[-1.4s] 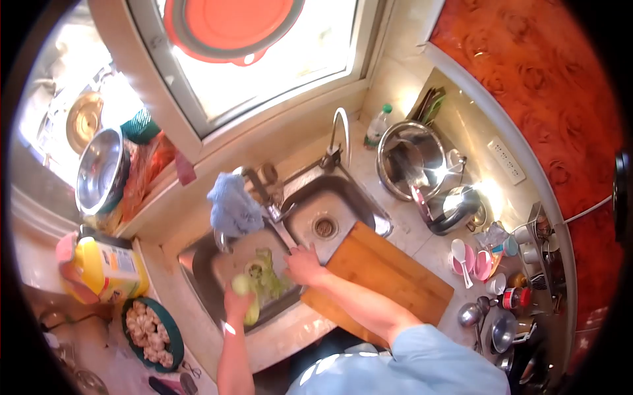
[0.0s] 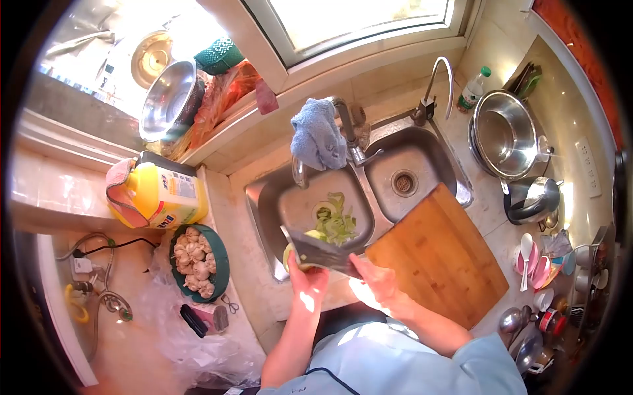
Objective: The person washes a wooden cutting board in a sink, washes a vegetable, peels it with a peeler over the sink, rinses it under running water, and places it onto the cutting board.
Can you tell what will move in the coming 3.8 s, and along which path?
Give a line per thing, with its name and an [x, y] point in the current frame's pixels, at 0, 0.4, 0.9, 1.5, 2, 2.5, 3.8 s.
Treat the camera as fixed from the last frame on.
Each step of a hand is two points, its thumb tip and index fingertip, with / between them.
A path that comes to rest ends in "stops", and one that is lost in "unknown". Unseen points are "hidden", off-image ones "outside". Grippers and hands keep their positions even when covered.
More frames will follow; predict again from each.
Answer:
peeled pale green vegetable: [302, 253] [294, 259] [305, 261] [305, 259] [308, 271] [310, 261] [379, 254]
steel cleaver with dark handle: [324, 253] [314, 253] [327, 252] [321, 255] [334, 251] [347, 257] [464, 279]
left hand: [290, 250]/[303, 245] [282, 259]/[292, 251] [316, 266]/[293, 247] [316, 267]/[296, 247] [311, 277]/[304, 247] [301, 262]/[317, 245] [379, 264]/[375, 236]
right hand: [356, 277]/[353, 257] [345, 277]/[342, 257] [357, 270]/[355, 253] [357, 273]/[356, 257] [355, 264]/[352, 244] [377, 262]/[377, 259] [463, 304]/[467, 306]

